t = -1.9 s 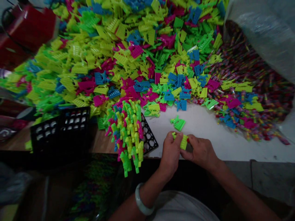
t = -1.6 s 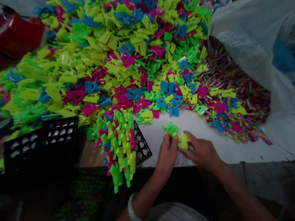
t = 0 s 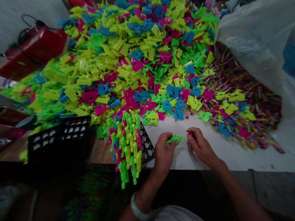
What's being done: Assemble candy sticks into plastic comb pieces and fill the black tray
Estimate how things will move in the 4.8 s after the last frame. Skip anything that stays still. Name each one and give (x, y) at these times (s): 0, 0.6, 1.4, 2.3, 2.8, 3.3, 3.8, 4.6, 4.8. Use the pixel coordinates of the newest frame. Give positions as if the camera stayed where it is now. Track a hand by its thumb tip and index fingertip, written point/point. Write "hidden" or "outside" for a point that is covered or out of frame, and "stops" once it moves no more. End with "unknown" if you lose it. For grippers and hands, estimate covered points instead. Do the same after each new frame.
green plastic comb piece: (176, 139) (180, 149) (181, 152) (182, 149) (230, 107) stops
blue plastic comb piece: (178, 114) (178, 114) (178, 114) (178, 114) (177, 113) (177, 135) (181, 147) stops
left hand: (177, 141)/(174, 137) (182, 145)/(180, 143) (180, 145)/(181, 145) (178, 140)/(178, 139) (177, 130)/(172, 120) (176, 137)/(172, 130) (180, 144)/(180, 143) stops
right hand: (188, 137)/(185, 133) (191, 149)/(187, 144) (187, 154)/(183, 144) (185, 156)/(186, 136) (184, 120)/(179, 112) (187, 136)/(182, 131) (190, 140)/(185, 137) (187, 146)/(181, 143) (181, 153)/(180, 139)

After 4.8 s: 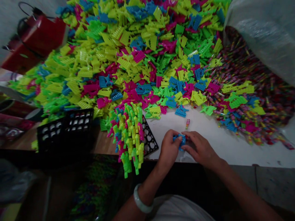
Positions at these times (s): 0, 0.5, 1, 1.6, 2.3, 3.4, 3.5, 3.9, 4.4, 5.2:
blue plastic comb piece: (181, 141) (184, 139) (188, 145) (232, 97) hidden hidden hidden hidden hidden hidden
blue plastic comb piece: (182, 111) (182, 111) (182, 111) (182, 111) (172, 126) (179, 141) (178, 141) (180, 140) (183, 143) (180, 142)
left hand: (180, 138)/(180, 138) (183, 135)/(183, 135) (185, 141)/(186, 141) (180, 125)/(178, 117) (174, 125)/(175, 125) (182, 137)/(179, 138) (182, 137)/(178, 138) (180, 133)/(178, 137) (183, 136)/(181, 139) (181, 133)/(178, 138)
right hand: (183, 146)/(182, 132) (182, 147)/(186, 127) (192, 149)/(185, 137) (217, 112)/(226, 100) (184, 125)/(186, 123) (188, 139)/(182, 136) (188, 141)/(181, 137) (177, 148)/(182, 133) (180, 151)/(184, 138) (179, 148)/(184, 139)

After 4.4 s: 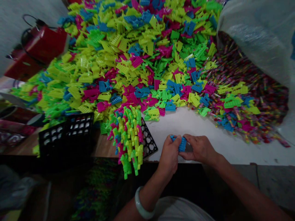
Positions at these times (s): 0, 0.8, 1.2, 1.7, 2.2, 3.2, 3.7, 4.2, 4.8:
blue plastic comb piece: (182, 144) (179, 142) (180, 142) (216, 112) hidden hidden hidden hidden hidden
blue plastic comb piece: (171, 106) (171, 106) (171, 106) (171, 106) (167, 110) (168, 135) (174, 136) stops
left hand: (182, 137)/(179, 140) (180, 134)/(177, 139) (180, 135)/(178, 138) (177, 130)/(177, 130) (169, 126)/(161, 117) (170, 131)/(168, 133) (174, 134)/(172, 134) stops
right hand: (179, 151)/(183, 139) (177, 149)/(183, 140) (180, 149)/(182, 134) (208, 124)/(223, 108) (172, 116)/(164, 108) (181, 129)/(178, 125) (185, 135)/(180, 132) (181, 142)/(180, 133) (174, 146)/(178, 128)

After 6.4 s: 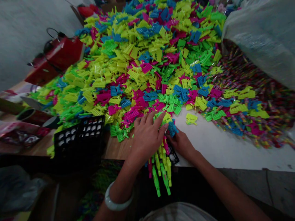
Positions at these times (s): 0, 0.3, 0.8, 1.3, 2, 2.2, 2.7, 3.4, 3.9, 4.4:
blue plastic comb piece: (172, 129) (167, 140) hidden hidden hidden hidden hidden hidden hidden hidden
blue plastic comb piece: (224, 104) (224, 104) (224, 104) (214, 105) (196, 134) (187, 145) (190, 143) (190, 143) hidden hidden
yellow plastic comb piece: hidden hidden hidden hidden (229, 103) (229, 103) (222, 113) (211, 128) (186, 154) (186, 155)
blue plastic comb piece: hidden hidden hidden hidden (213, 103) (213, 103) (213, 103) (213, 103) (213, 103) (208, 110)
black tray with comb pieces: (159, 152) (170, 142) stops
left hand: (168, 126)/(165, 113) (170, 127)/(167, 117) (180, 120)/(177, 114) (186, 123)/(182, 109) (184, 123)/(182, 114) (187, 125)/(184, 112) (185, 123)/(181, 115) (188, 126)/(185, 114) stops
right hand: (168, 136)/(166, 135) (177, 133)/(175, 130) (224, 111)/(226, 112) (209, 116)/(209, 120) (182, 145)/(180, 145) (180, 146)/(176, 147) (233, 114)/(239, 114) (200, 135)/(200, 136) (184, 157)/(181, 155) (201, 118)/(203, 122)

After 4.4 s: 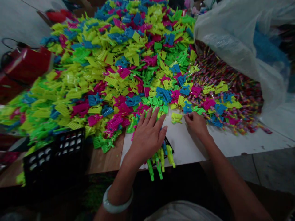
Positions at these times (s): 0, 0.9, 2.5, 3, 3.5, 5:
green plastic comb piece: (200, 111) (200, 111) (200, 111) (190, 118) (181, 125) (181, 151)
blue plastic comb piece: (188, 108) (164, 142) (163, 150) stops
pink plastic comb piece: (208, 104) (208, 104) (167, 145) hidden hidden hidden
right hand: (184, 117)/(186, 120) (166, 137)/(163, 136) (165, 148)/(161, 145) unknown

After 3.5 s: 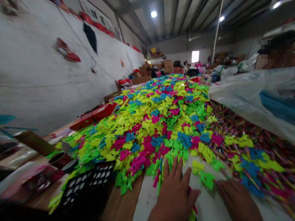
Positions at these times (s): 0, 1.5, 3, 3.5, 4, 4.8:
green plastic comb piece: (207, 179) (210, 220) (217, 220) hidden hidden hidden
clear plastic bag: hidden hidden outside (250, 200) (196, 139) (172, 136)
left hand: (197, 196)/(191, 170) (199, 191)/(192, 170) (205, 179)/(207, 158) (251, 150)/(250, 157) (189, 126)/(187, 133) (167, 120)/(166, 125)
right hand: (221, 188)/(216, 186) outside/(197, 219) outside (258, 151)/(253, 163) (198, 138)/(197, 131) (172, 132)/(170, 131)

